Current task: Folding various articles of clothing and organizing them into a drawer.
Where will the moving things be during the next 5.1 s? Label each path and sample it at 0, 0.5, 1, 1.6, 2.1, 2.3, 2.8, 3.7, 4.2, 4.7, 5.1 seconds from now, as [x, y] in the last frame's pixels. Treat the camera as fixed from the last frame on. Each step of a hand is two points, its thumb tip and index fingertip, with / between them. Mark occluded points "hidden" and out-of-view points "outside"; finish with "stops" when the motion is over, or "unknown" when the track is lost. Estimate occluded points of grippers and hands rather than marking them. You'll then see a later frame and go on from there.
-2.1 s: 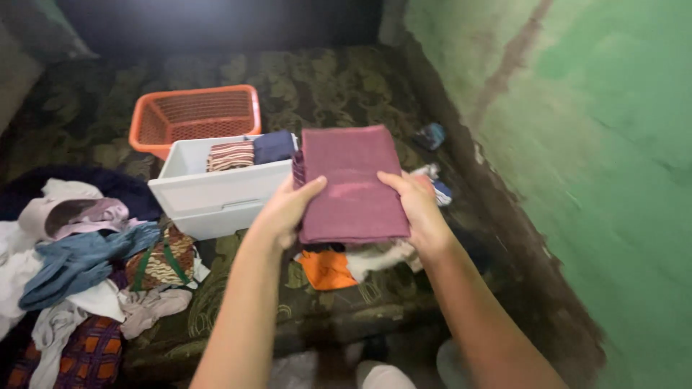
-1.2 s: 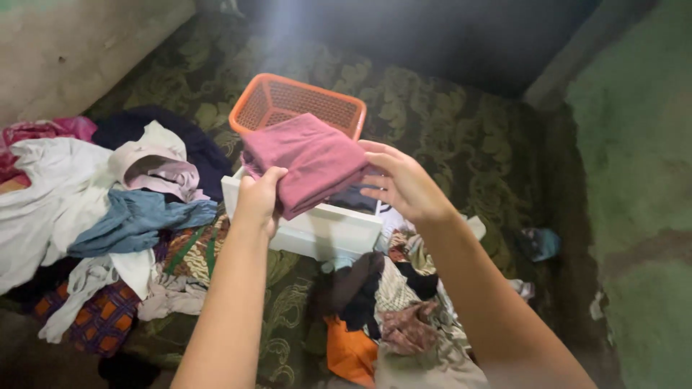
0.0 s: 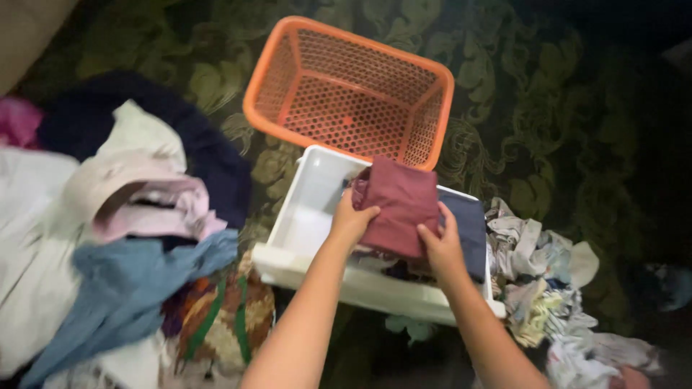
folded maroon garment: [400, 207] [400, 191] [413, 172] [449, 165] stops
white shirt with navy collar: [485, 214] [485, 214] [485, 214] [485, 214] [485, 214] [485, 224] [568, 215] [398, 110] [397, 148] [391, 162] [387, 171]
left hand: [380, 213]/[361, 188] [392, 210]/[393, 184] [393, 192]/[391, 169] [436, 205]/[428, 178] [460, 248]/[439, 249] [456, 245]/[437, 250] [542, 244]/[532, 240] [365, 107]/[357, 93] [381, 176]/[388, 147] [379, 205]/[384, 169] [369, 211]/[397, 172]
right hand: [422, 228]/[437, 208] [391, 212]/[405, 185] [397, 189]/[404, 165] [509, 227]/[511, 218] [494, 265]/[493, 251] [490, 270]/[490, 264] [547, 256]/[528, 250] [407, 134]/[396, 126] [395, 186]/[411, 165] [395, 194]/[397, 170] [387, 203]/[395, 193]

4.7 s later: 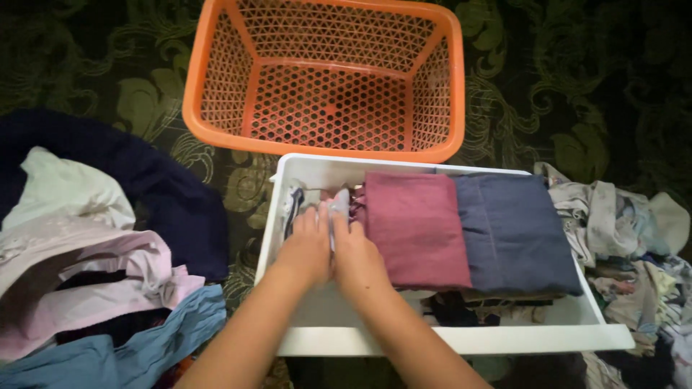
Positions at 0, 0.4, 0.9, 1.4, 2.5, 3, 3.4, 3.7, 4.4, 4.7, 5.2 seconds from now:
white shirt with navy collar: [317, 216] [320, 220] [314, 233] stops
black garment: [566, 310] [566, 310] [566, 310] [566, 310] [496, 296] [606, 296] [609, 321] [625, 299] [180, 272] [118, 297] [60, 363]
left hand: [328, 260]/[323, 206] [320, 264]/[344, 204] [377, 229]/[381, 174] [580, 288]/[603, 243] [491, 297]/[476, 264] [602, 275]/[582, 227] [633, 294]/[630, 277] outside outside outside outside/[476, 354]
right hand: [341, 250]/[336, 215] [337, 257]/[345, 238] [394, 216]/[394, 181] [581, 265]/[595, 237] [554, 292]/[547, 283] [677, 288]/[664, 289] outside outside outside outside [443, 375]/[433, 351]

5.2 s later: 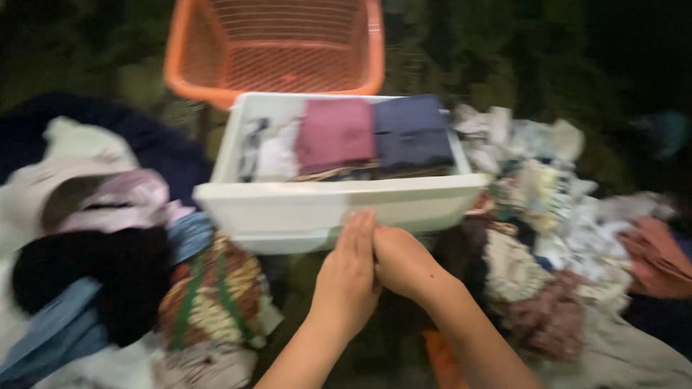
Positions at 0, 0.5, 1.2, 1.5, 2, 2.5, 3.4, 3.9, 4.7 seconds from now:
cream checked shirt: [514, 268] [522, 262] [591, 245] [581, 242] [580, 318] outside hidden hidden hidden
left hand: [369, 270]/[364, 212] [489, 286]/[501, 252] [478, 289]/[476, 275] [483, 299]/[482, 271] [477, 317]/[501, 294] [496, 364]/[439, 333] outside unknown
right hand: [361, 259]/[358, 245] [507, 309]/[515, 268] [628, 272]/[620, 267] [591, 283]/[590, 270] [615, 289]/[582, 280] [688, 315]/[680, 286] unknown

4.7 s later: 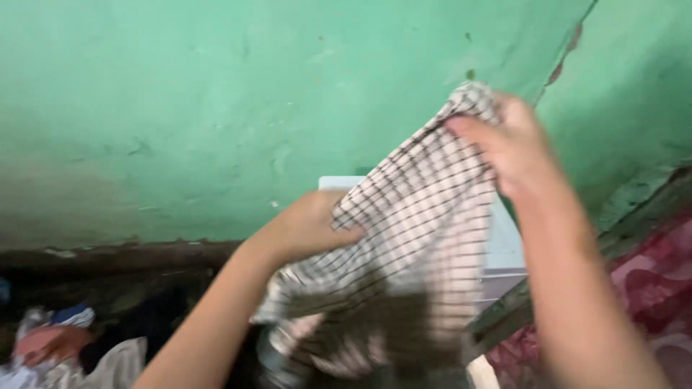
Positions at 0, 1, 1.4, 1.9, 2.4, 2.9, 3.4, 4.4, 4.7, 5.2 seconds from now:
cream checked shirt: [400, 238] [441, 97] [412, 207] [420, 204] [414, 204] [415, 219] [413, 203] [414, 216] [442, 217] [462, 219]
left hand: [365, 231]/[355, 193] [369, 58]/[374, 60] [349, 237]/[350, 233] [364, 227]/[360, 227] [381, 178]/[373, 166] [376, 181]/[358, 183] [369, 191]/[365, 179] [360, 198]/[343, 195] [436, 181]/[427, 178] [439, 205]/[427, 195]
right hand: [445, 131]/[444, 114] [544, 81]/[546, 77] [498, 228]/[496, 228] [500, 231]/[497, 229] [456, 193]/[456, 177] [458, 187]/[458, 189] [479, 213]/[469, 194] [442, 217]/[442, 202] [487, 200]/[467, 199] [482, 217]/[490, 208]

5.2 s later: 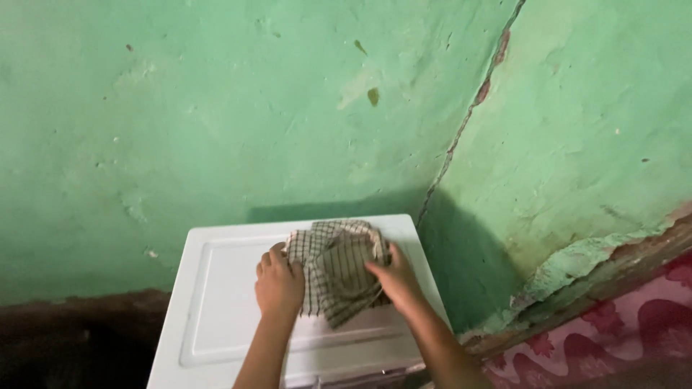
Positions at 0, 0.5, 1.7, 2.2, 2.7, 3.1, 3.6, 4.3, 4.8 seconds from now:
cream checked shirt: [337, 270] [346, 284] outside hidden hidden hidden hidden hidden hidden
left hand: [296, 259]/[282, 243] [312, 266]/[306, 262] outside unknown
right hand: [369, 261]/[388, 243] [363, 276]/[377, 275] outside unknown

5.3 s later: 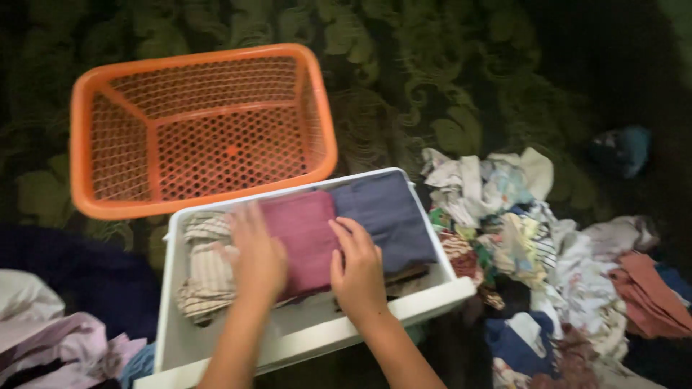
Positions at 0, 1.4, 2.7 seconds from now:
pale blue printed garment: [504, 186] [504, 186] [606, 318]
small beige garment: [506, 243] [498, 252] [566, 279]
left hand: [282, 243]/[264, 205] [479, 272]/[464, 247] [539, 247]/[530, 235]
right hand: [335, 255]/[333, 223] [496, 252]/[490, 247] [605, 326]/[626, 319]

